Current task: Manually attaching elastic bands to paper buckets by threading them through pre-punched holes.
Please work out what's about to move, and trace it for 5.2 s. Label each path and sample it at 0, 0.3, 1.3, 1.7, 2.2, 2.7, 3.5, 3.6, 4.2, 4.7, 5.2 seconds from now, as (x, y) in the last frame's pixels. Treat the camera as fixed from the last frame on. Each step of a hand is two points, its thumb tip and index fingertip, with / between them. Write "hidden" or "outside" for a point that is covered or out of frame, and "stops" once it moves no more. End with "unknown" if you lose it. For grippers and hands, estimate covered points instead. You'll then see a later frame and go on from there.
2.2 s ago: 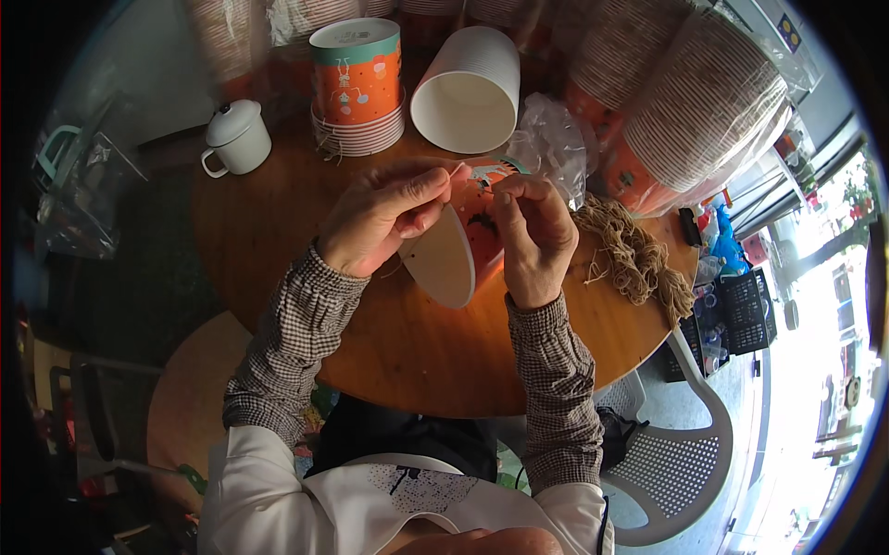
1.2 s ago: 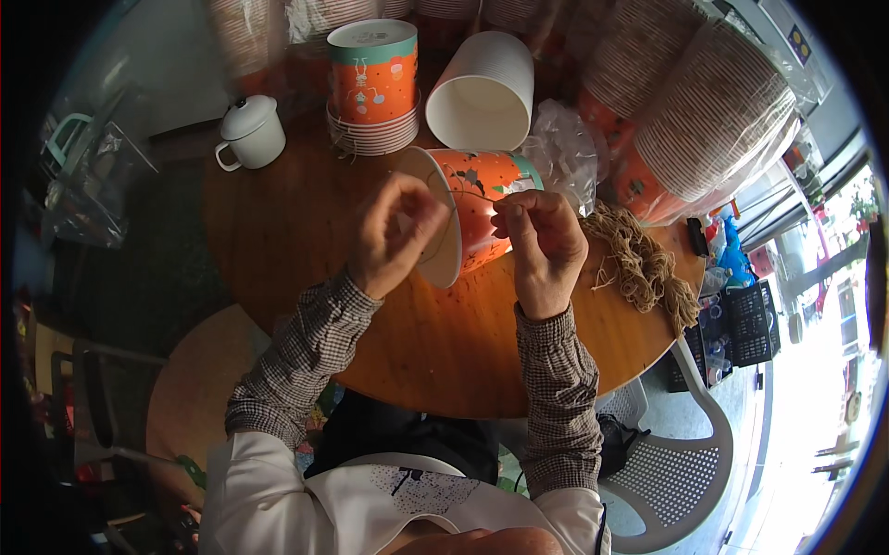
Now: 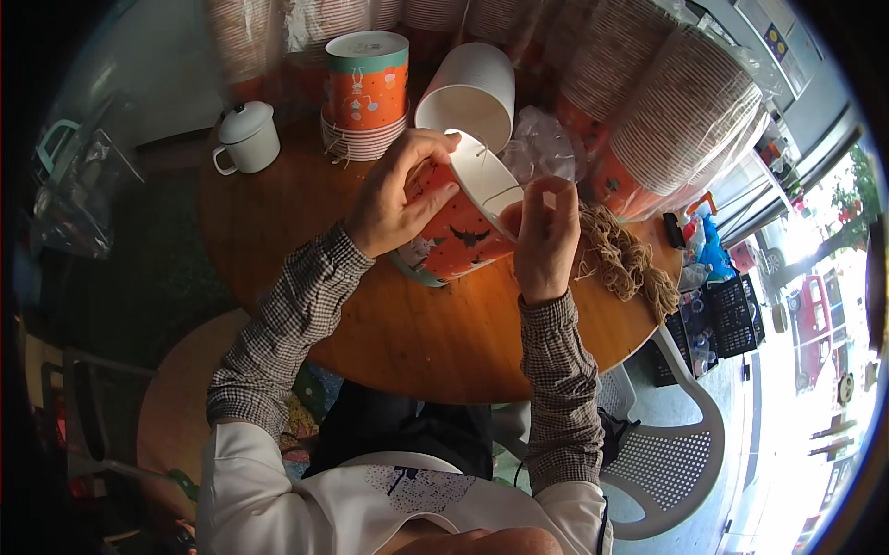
orange Halloween paper bucket: (456, 215) (466, 218) (466, 231) (466, 231) (470, 250) (473, 249) (449, 194) (451, 190) (472, 176) (490, 186) (490, 186)
thin beige elastic cord: (497, 194) (460, 181) (466, 213) (467, 214) (469, 239) (469, 226) (459, 179) (459, 179) (485, 189) (471, 196) (476, 198)
left hand: (459, 184)/(457, 155) (441, 245)/(445, 230) (458, 243)/(465, 242) (455, 242)/(461, 244) (463, 256)/(467, 261) (464, 253)/(469, 262) (454, 188)/(446, 190) (450, 179)/(447, 184) (454, 201)/(455, 202) (453, 193)/(458, 194) (457, 198)/(463, 200)
right hand: (529, 190)/(534, 186) (520, 215)/(517, 214) (494, 230)/(495, 221) (470, 236)/(465, 214) (489, 224)/(487, 208) (513, 253)/(517, 234) (517, 194)/(522, 187) (508, 192)/(513, 182) (506, 203)/(511, 192) (470, 225)/(471, 209) (483, 204)/(488, 185)

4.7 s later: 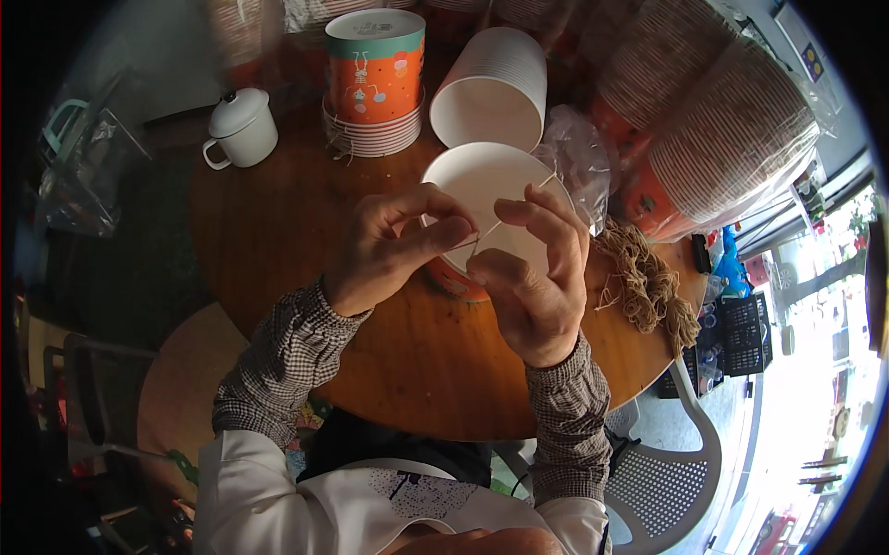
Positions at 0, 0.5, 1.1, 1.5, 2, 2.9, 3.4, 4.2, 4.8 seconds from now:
thin beige elastic cord: (486, 232) (492, 233) (491, 235) (486, 233) (487, 230) (489, 231) (480, 229) (505, 238) (518, 232)
left hand: (464, 227)/(470, 227) (469, 233)/(477, 233) (477, 238)/(480, 222) (474, 234)/(464, 218) (471, 236)/(478, 224) (470, 238)/(477, 226) (449, 208)/(441, 202) (497, 262)/(496, 242) (476, 245)/(465, 243)
right hand: (483, 266)/(485, 253) (501, 240)/(509, 219) (499, 246)/(505, 235) (502, 241)/(511, 234) (503, 240)/(505, 232) (501, 245)/(505, 232) (521, 246)/(527, 240) (521, 236)/(524, 228) (598, 201)/(600, 190)

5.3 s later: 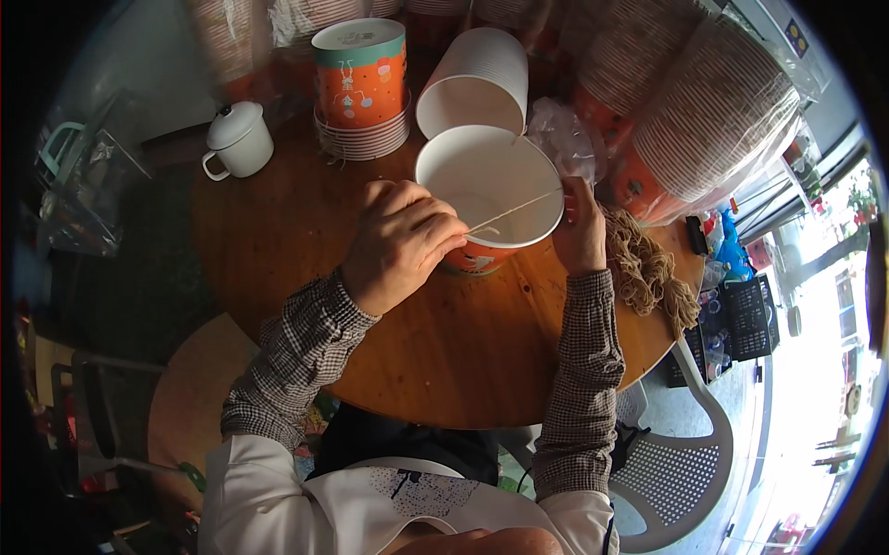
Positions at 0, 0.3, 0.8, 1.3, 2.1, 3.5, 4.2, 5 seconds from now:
orange Halloween paper bucket: (488, 198) (464, 178) (426, 127) (359, 59) (371, 70) stops
thin beige elastic cord: (507, 212) (471, 201) hidden hidden hidden hidden hidden hidden
thin beige elastic cord: hidden hidden hidden hidden hidden hidden (494, 229) (566, 231)
bundle of beige elastic cords: (649, 269) (649, 269) (649, 269) (649, 269) (649, 269) (638, 277) (621, 274) (641, 272)
left hand: (462, 234)/(460, 227) (441, 205)/(441, 194) (334, 117)/(337, 112) (305, 85)/(305, 100) (350, 103)/(325, 76) (459, 201)/(455, 209) (483, 214)/(473, 216) (467, 207)/(467, 212)
right hand: (558, 195)/(560, 180) (523, 218)/(526, 201) (544, 211)/(550, 188) (525, 211)/(529, 188) (518, 208)/(518, 196) (539, 207)/(538, 205) (517, 235)/(518, 233) (483, 215)/(491, 203)

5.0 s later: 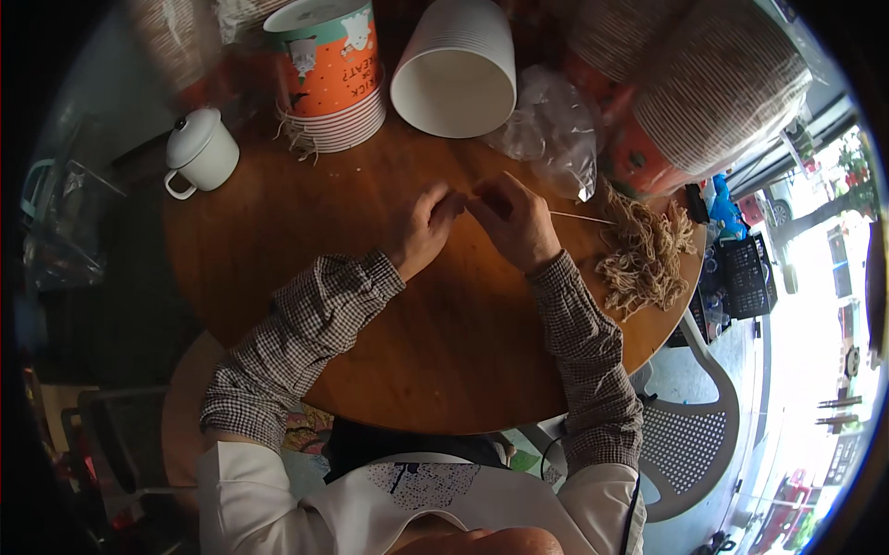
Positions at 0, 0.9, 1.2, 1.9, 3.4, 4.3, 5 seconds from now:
orange Halloween paper bucket: hidden hidden hidden hidden (430, 92) (427, 150) (378, 155)
thin beige elastic cord: (567, 215) (557, 220) (559, 221) hidden (563, 190) (563, 167) (547, 225)
left hand: (455, 196)/(455, 201) (458, 204)/(450, 219) (454, 210)/(453, 206) (459, 173)/(457, 157) (386, 75)/(374, 59) (356, 154)/(362, 155) (437, 207)/(429, 186)
right hand: (474, 205)/(482, 190) (476, 221)/(479, 216) (475, 219)/(479, 210) (555, 150)/(555, 144) (495, 116)/(491, 117) (572, 174)/(564, 173) (487, 214)/(483, 215)

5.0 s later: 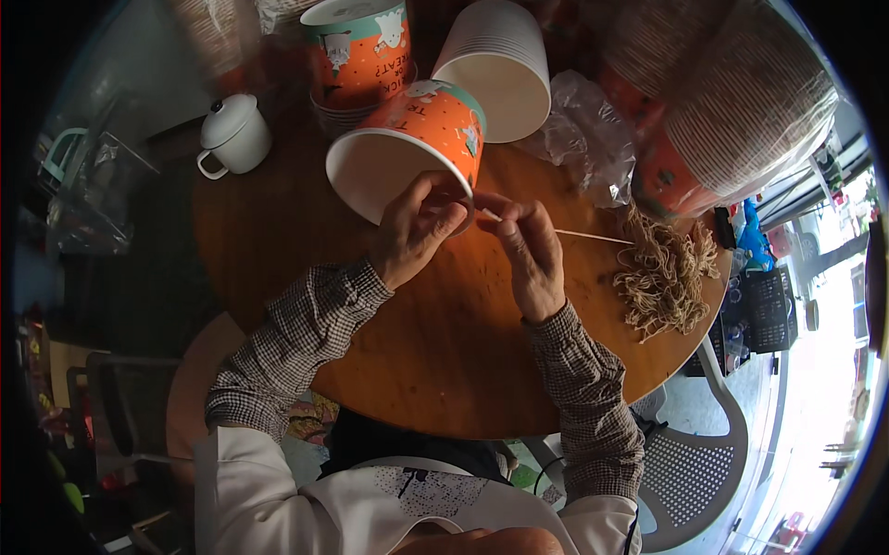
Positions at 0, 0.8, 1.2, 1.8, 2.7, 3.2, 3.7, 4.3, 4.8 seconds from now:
orange Halloween paper bucket: (410, 150) (492, 150) (493, 151) (506, 143) (516, 157) (526, 164) (514, 164) (555, 207) (530, 159)
thin beige elastic cord: (572, 233) (582, 250) (591, 253) (562, 240) (544, 247) (537, 253) (553, 251) (541, 275) (580, 262)
left hand: (464, 206)/(459, 186) (461, 221)/(458, 211) (449, 214)/(455, 200) (464, 211)/(459, 200) (469, 216)/(469, 184) (480, 229)/(486, 195) (476, 240)/(486, 210) (482, 223)/(475, 212) (473, 224)/(463, 217)
right hand: (513, 217)/(510, 218) (514, 218)/(512, 215) (527, 212)/(524, 206) (491, 231)/(494, 225) (470, 263)/(468, 260) (449, 272)/(450, 267) (470, 261)/(471, 249) (466, 279)/(462, 268) (510, 230)/(517, 225)

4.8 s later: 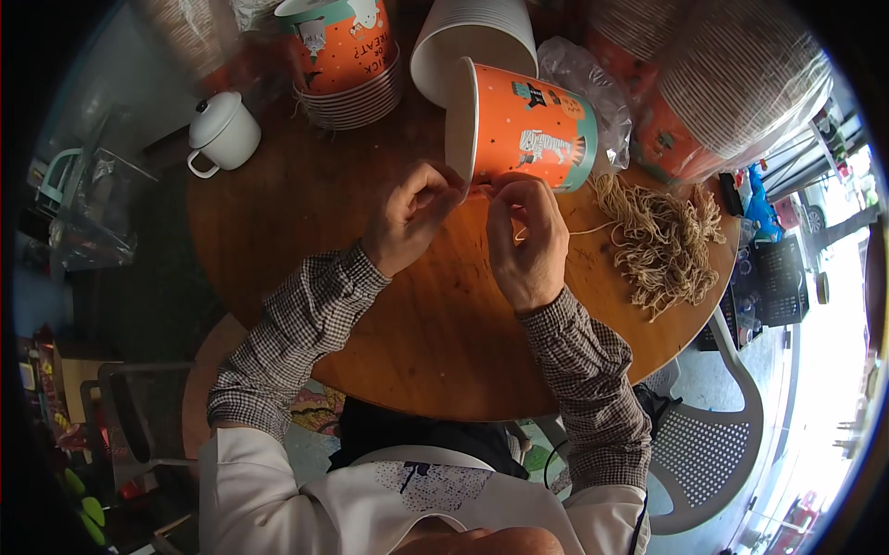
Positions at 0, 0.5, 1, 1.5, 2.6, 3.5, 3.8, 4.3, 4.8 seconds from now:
orange Halloween paper bucket: (517, 128) (472, 129) (450, 137) (394, 149) (387, 155) (406, 158) (400, 149) (401, 148) (419, 150)
thin beige elastic cord: (576, 232) (573, 233) (573, 234) (561, 228) (571, 236) (487, 249) (477, 248) stops
left hand: (462, 198)/(452, 192) (471, 201)/(467, 181) (464, 205)/(469, 193) (461, 201)/(466, 192) (461, 194)/(465, 182) (473, 212)/(478, 205) (466, 195)/(472, 184) (476, 206)/(484, 202) (481, 211)/(489, 215)
right hand: (500, 201)/(506, 195) (493, 200)/(499, 194) (489, 198)/(495, 192) (472, 208)/(475, 191) (483, 230)/(463, 214) (502, 216)/(504, 200) (532, 197)/(537, 198) (494, 217)/(498, 203) (492, 201)/(498, 203)

